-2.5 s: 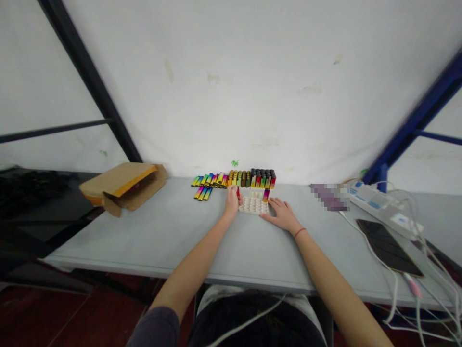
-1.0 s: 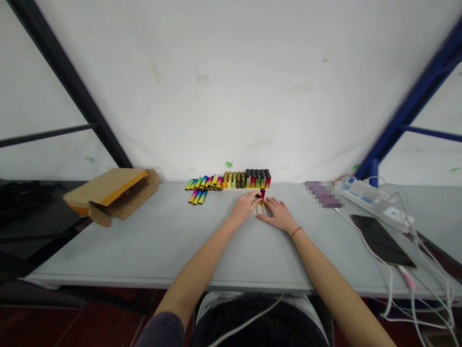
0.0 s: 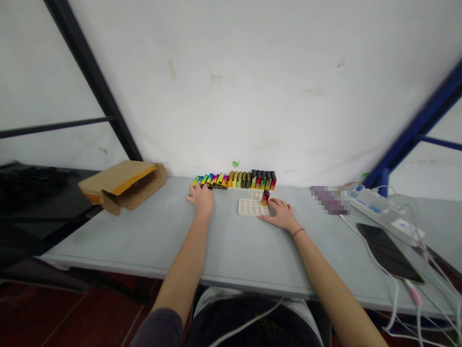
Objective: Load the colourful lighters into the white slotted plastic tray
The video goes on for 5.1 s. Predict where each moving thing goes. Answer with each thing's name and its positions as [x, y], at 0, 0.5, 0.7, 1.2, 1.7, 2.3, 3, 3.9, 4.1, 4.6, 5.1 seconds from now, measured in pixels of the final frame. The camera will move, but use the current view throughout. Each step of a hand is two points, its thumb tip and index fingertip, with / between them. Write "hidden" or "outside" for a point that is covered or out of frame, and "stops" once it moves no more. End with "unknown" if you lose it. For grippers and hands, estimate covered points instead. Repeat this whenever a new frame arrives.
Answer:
blue and yellow lighter: [219, 193] [225, 192] [226, 186] [229, 191] [232, 193] [237, 193] [256, 200] [266, 201] stops
blue and yellow lighter: [202, 194] [202, 194] [202, 194] [202, 194] [202, 194] [202, 194] [202, 194] [202, 194] [202, 194] [202, 194] [212, 194]
left hand: [211, 189]/[211, 189] [226, 195]/[226, 194] [230, 188]/[231, 186] [234, 187]/[236, 193] [236, 190]/[238, 194] [241, 191]/[239, 191] [256, 197]/[259, 194] [266, 203]/[269, 197] [267, 204]/[271, 198] [227, 188]/[229, 185] [214, 196]/[213, 194]

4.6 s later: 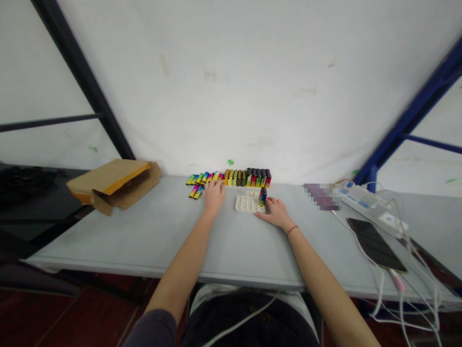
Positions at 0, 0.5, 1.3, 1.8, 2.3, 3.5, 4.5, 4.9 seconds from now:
blue and yellow lighter: [199, 192] [208, 192] [220, 191] [227, 190] [226, 190] [260, 199] stops
left hand: [223, 186]/[225, 183] [210, 195]/[209, 193] unknown

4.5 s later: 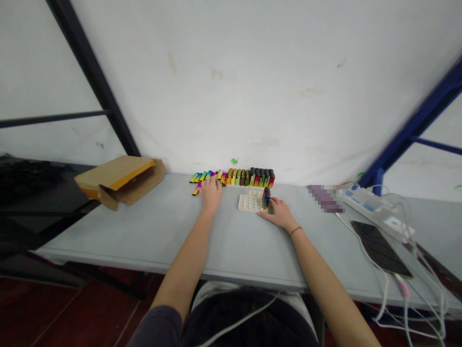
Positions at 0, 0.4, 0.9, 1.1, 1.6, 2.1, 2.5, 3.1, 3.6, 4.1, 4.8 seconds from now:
magenta and yellow lighter: [196, 189] [200, 190] [211, 180] [220, 182] [223, 184] [222, 185] [224, 187] [252, 199] [265, 204] stops
left hand: [219, 185]/[219, 178] [200, 193]/[198, 190] [216, 180]/[216, 181] [226, 179]/[224, 179] [227, 183]/[229, 185] [226, 182]/[227, 185] [228, 182]/[225, 182] [252, 191]/[252, 188] [267, 206]/[268, 201] [253, 192]/[254, 181] [201, 179]/[203, 176]

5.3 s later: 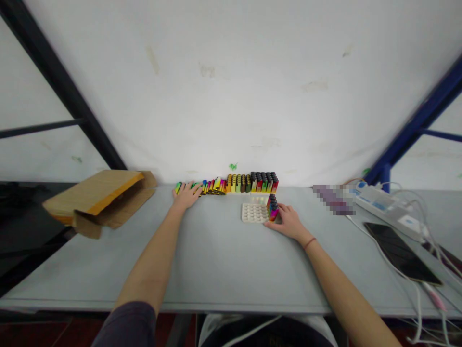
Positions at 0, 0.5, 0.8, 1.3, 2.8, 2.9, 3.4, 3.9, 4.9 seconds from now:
green and yellow lighter: [178, 188] [169, 191] [167, 195] [178, 212] [209, 183] [230, 183] [246, 204] [238, 200] [242, 194]
green and yellow lighter: hidden hidden hidden [205, 217] [227, 203] stops
green and yellow lighter: hidden hidden hidden [200, 214] [220, 204] stops
bunch of blue-green-yellow lighters: [190, 187] [184, 190] [180, 195] [193, 213] [208, 204] stops
left hand: [201, 189]/[201, 183] [194, 191]/[194, 186] [189, 197]/[190, 191] [206, 222]/[209, 213] [213, 190]/[213, 186] [231, 188]/[231, 187] [256, 204]/[251, 212] [242, 200]/[244, 204] [246, 194]/[246, 190]

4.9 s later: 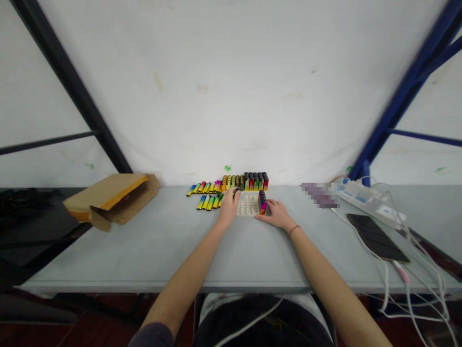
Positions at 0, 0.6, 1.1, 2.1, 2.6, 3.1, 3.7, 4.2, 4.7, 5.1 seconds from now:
green and yellow lighter: [235, 192] [257, 198] stops
green and yellow lighter: [221, 200] [221, 200] [223, 196] [227, 188] [227, 190] [227, 193] [224, 193] [231, 194] [249, 196] [253, 200]
left hand: [239, 192]/[239, 189] [253, 195]/[256, 190] [231, 196]/[229, 194] [233, 190]/[232, 187] unknown

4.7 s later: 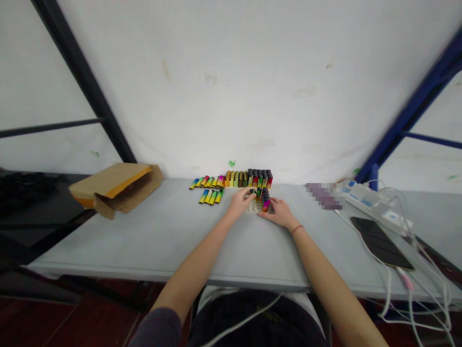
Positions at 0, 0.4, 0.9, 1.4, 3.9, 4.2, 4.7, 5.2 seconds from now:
green and yellow lighter: [218, 197] [218, 197] [218, 197] [218, 197] [236, 193] [233, 193] [251, 192] [259, 199]
left hand: [254, 195]/[256, 189] [256, 199]/[257, 190] [256, 197]/[259, 192] [253, 196]/[254, 184] [233, 185]/[237, 195] [228, 185]/[234, 194] [254, 192]/[255, 189] [259, 199]/[260, 193]

